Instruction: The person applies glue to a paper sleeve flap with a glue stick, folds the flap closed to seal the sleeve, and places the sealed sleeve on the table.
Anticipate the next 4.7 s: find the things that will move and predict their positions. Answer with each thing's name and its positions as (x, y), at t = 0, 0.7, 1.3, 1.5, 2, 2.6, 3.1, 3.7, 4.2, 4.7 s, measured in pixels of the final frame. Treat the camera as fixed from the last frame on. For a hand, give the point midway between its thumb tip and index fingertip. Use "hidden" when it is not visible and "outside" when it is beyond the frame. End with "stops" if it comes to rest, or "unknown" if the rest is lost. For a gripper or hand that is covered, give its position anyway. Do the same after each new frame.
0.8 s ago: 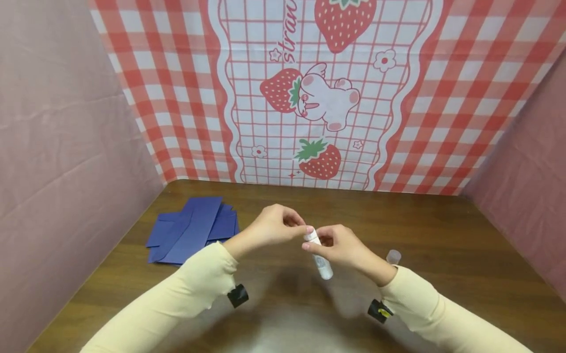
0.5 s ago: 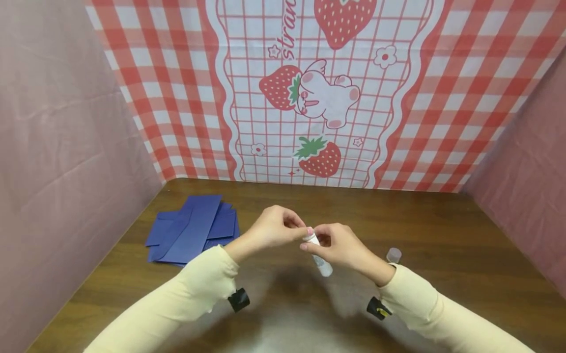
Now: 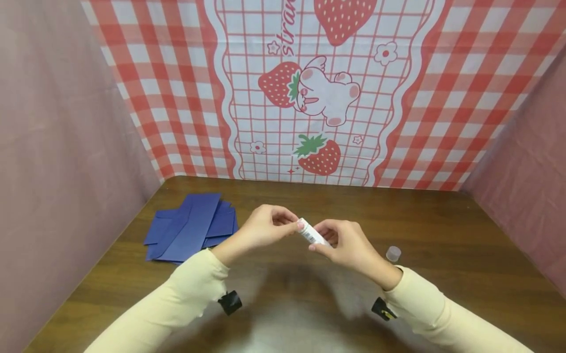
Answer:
white glue stick: (315, 237) (314, 245) (307, 236) (306, 235) (307, 240) (306, 244) (305, 245) stops
left hand: (305, 224) (305, 232) (295, 228) (297, 229) (296, 231) (298, 237) (295, 242) (300, 244) (298, 242) (303, 247)
right hand: (317, 241) (315, 248) (307, 238) (309, 238) (310, 243) (309, 247) (308, 247) stops

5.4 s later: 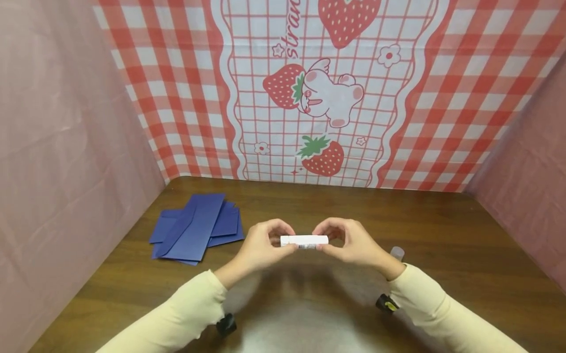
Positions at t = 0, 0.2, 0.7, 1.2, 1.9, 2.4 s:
white glue stick: (304, 241) (303, 242) (296, 245) (290, 243) (297, 243) (298, 243)
translucent plastic cap: (397, 254) (397, 254) (396, 253) (395, 252) (326, 226) hidden
right hand: (320, 242) (317, 241) (341, 237) (394, 252) (337, 225) unknown

